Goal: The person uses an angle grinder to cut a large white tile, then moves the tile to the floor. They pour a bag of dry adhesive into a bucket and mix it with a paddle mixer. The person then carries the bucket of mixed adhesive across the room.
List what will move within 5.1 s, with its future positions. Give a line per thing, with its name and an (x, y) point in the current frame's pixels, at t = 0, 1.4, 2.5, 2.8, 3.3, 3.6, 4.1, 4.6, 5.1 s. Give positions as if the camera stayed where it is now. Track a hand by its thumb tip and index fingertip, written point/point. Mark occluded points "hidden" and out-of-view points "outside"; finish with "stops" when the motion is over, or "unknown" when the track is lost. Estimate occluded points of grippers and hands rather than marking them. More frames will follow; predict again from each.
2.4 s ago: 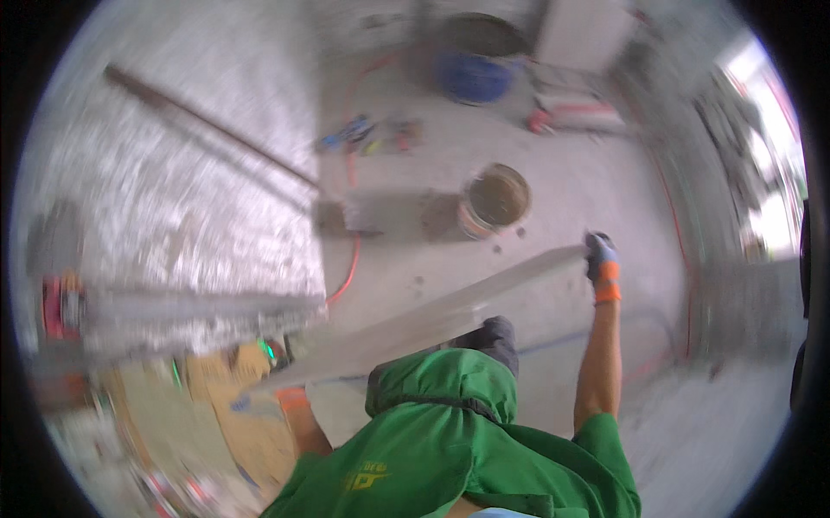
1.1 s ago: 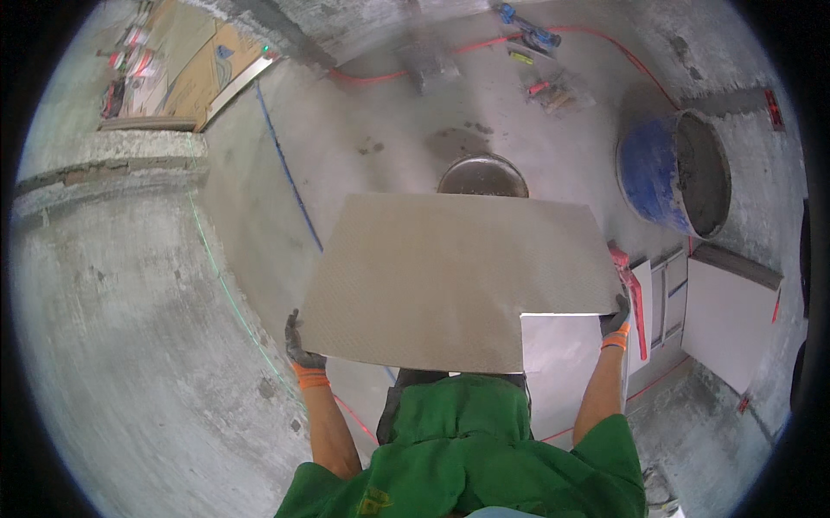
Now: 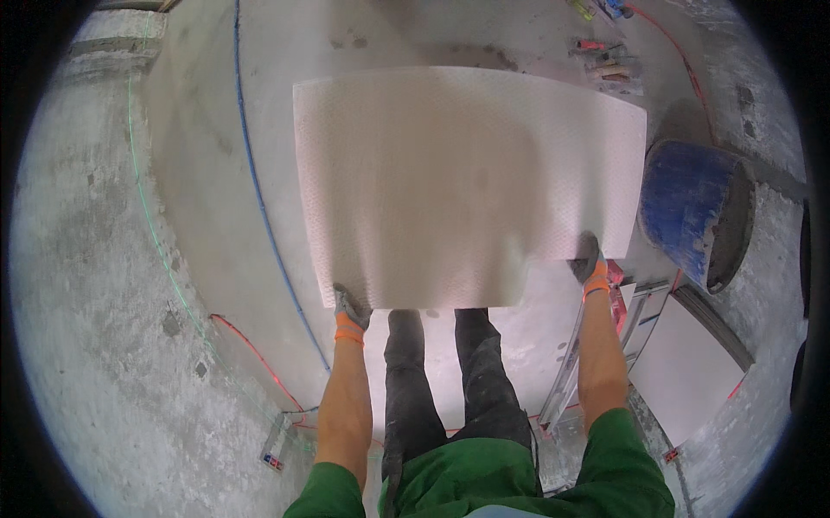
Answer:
large notched white tile: (460, 188) (486, 139) stops
left hand: (332, 284)/(348, 276) (293, 350)/(298, 350) (292, 348)/(298, 346) (302, 354)/(308, 352) (298, 347)/(303, 344) (289, 336)/(295, 336) (264, 295)/(268, 291) (349, 358)/(348, 350) (358, 384)/(355, 375)
right hand: (594, 240)/(586, 235) (541, 337)/(538, 339) (530, 345)/(526, 343) (537, 339)/(534, 335) (532, 344)/(528, 341) (515, 354)/(513, 349) (507, 393)/(505, 386) (542, 388)/(535, 387) (558, 375)/(551, 373)

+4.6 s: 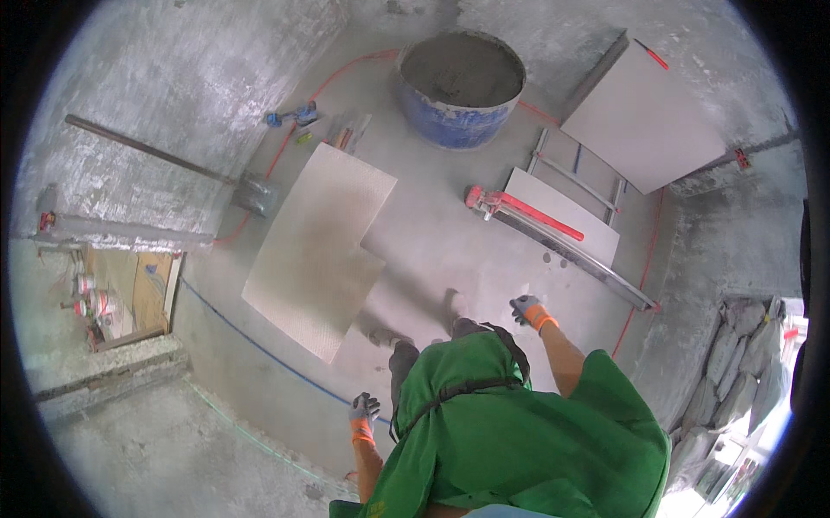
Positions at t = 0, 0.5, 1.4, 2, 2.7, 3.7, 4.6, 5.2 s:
large notched white tile: (318, 249) (318, 249) (318, 249) (318, 249) (344, 302) (389, 304) (392, 309) (400, 348)
left hand: (361, 395)/(363, 395) (371, 403)/(374, 403) (397, 421)/(401, 421) (343, 382)/(341, 389) (316, 354)/(311, 362) (408, 393)/(401, 396) (489, 330)/(491, 335) (474, 242)/(468, 252)
right hand: (509, 302)/(511, 307) (500, 284)/(502, 289) (480, 290)/(484, 296) (412, 287)/(403, 297) (376, 268)/(366, 270) (434, 293)/(424, 299) (439, 270)/(443, 261) (433, 256)/(430, 245)

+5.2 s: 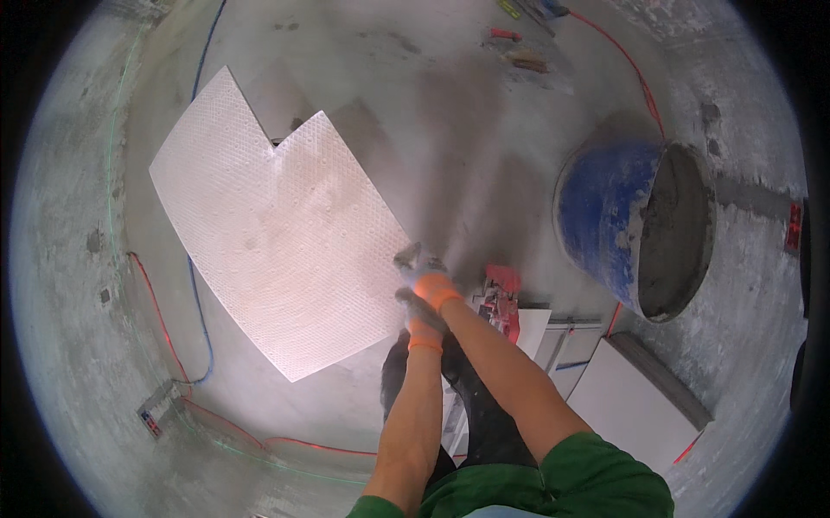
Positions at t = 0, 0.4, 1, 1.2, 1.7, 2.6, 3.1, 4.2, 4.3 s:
large notched white tile: (279, 233) (300, 238) (294, 261) (294, 261) (294, 261) (294, 261) (294, 261) hidden hidden
left hand: (440, 297)/(425, 287) (403, 275)/(402, 269) (361, 297)/(364, 297) (343, 323)/(346, 325) (400, 224)/(405, 231) (149, 82)/(157, 85) (146, 55)/(153, 59) unknown
right hand: (397, 259)/(412, 243) (393, 176)/(402, 153) (512, 182)/(518, 169) (581, 201)/(586, 203) (618, 111)/(617, 112) outside unknown

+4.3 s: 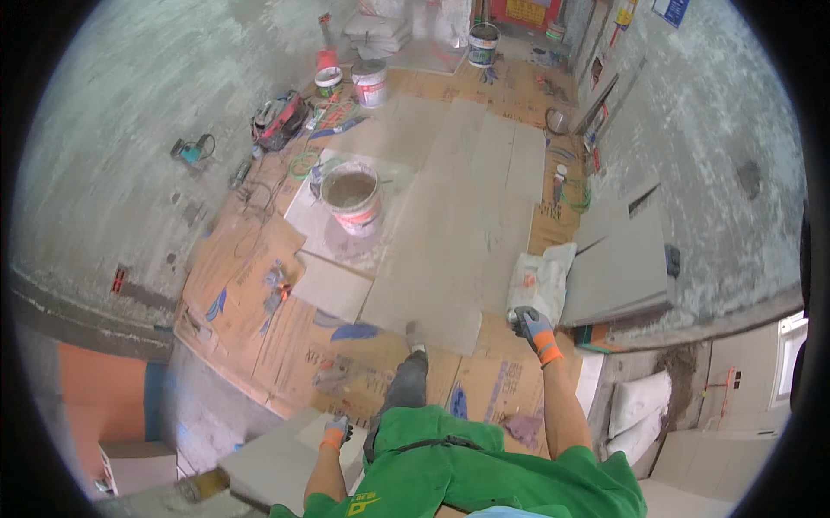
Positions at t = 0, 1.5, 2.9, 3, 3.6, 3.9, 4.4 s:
long-handled metal ladle: hidden hidden (368, 42) (368, 42) (365, 47) (354, 31) (360, 27)
left hand: (347, 414)/(350, 418) (387, 79)/(388, 83) (418, 40)/(421, 39) (419, 38)/(423, 37) (427, 27)/(431, 26) (432, 29)/(435, 29) (451, 32)/(453, 33)
right hand: (523, 313)/(516, 316) (488, 130)/(488, 134) (376, 39)/(378, 40) (373, 40)/(375, 41) (366, 51)/(368, 51) (372, 30)/(373, 31) (372, 26)/(374, 28)

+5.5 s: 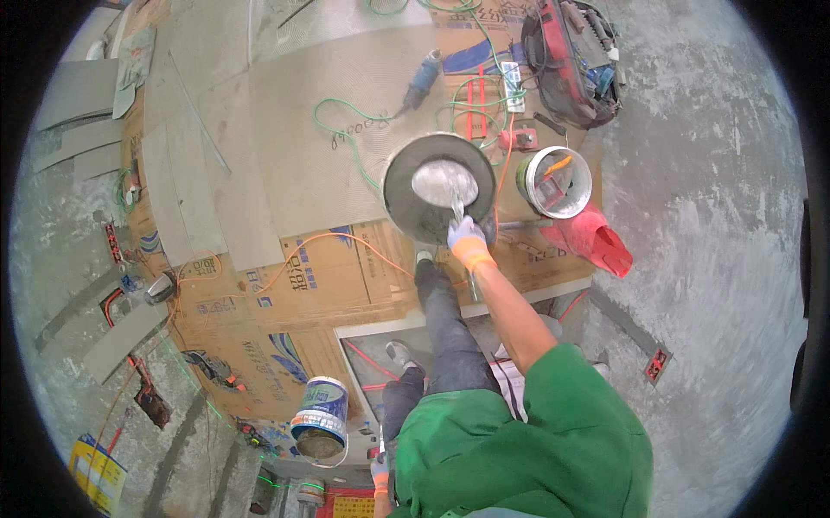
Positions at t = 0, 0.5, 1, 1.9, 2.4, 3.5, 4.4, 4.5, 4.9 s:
long-handled metal ladle: (450, 194) (464, 210) (484, 212) (441, 255) (297, 91) outside outside outside outside
left hand: (385, 453)/(384, 454) (380, 449)/(380, 446) (345, 429)/(345, 426) (291, 375)/(292, 370) (210, 282)/(233, 238) outside outside outside outside
right hand: (450, 225)/(462, 225) (468, 241)/(473, 244) (485, 248)/(471, 256) (420, 269)/(422, 293) (286, 144)/(283, 146) (419, 147)/(414, 161) (424, 109)/(412, 120) (435, 98)/(425, 111) (449, 105)/(448, 120)

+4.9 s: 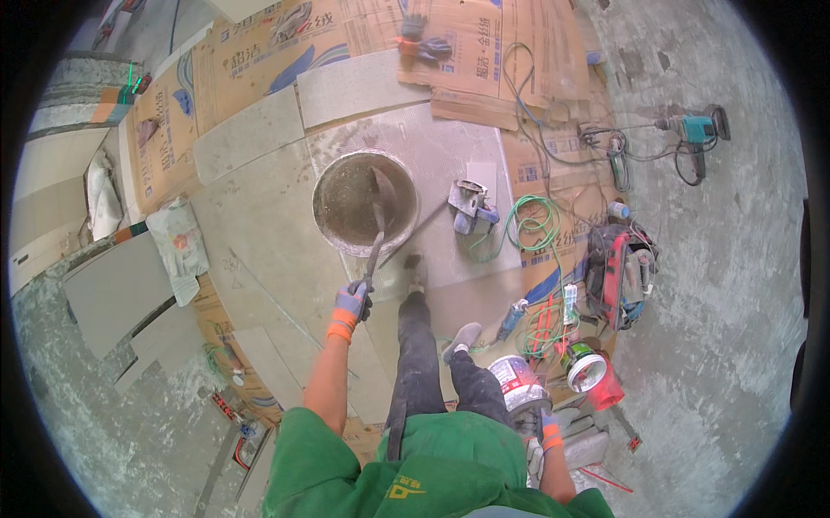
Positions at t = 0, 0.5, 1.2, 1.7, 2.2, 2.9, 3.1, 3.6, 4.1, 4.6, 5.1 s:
long-handled metal ladle: (380, 218) (363, 177) (354, 177) (482, 207) (482, 207) (482, 207) (482, 207) (482, 207) hidden hidden hidden
teal electric paddle mixer: (695, 128) (695, 128) (695, 128) (695, 128) (696, 127) (671, 178) (682, 202) (701, 304) (622, 444) (560, 471) (546, 451)
left hand: (371, 284)/(371, 289) (370, 242)/(360, 244) (356, 243)/(350, 243) (588, 105)/(579, 104) (699, 112)/(702, 105) (679, 165)/(676, 165) (686, 211)/(685, 207) (711, 374)/(715, 358) (642, 490)/(650, 483) (580, 502)/(578, 497) (570, 477)/(568, 475)
right hand: (541, 407)/(538, 407) (540, 414)/(533, 416) (525, 414)/(519, 414) (532, 361)/(522, 368) (579, 361)/(572, 364) (604, 314)/(598, 314) (638, 290)/(637, 286) (653, 331)/(655, 301) (578, 425)/(579, 420) (543, 451)/(536, 443) (523, 433)/(521, 429)

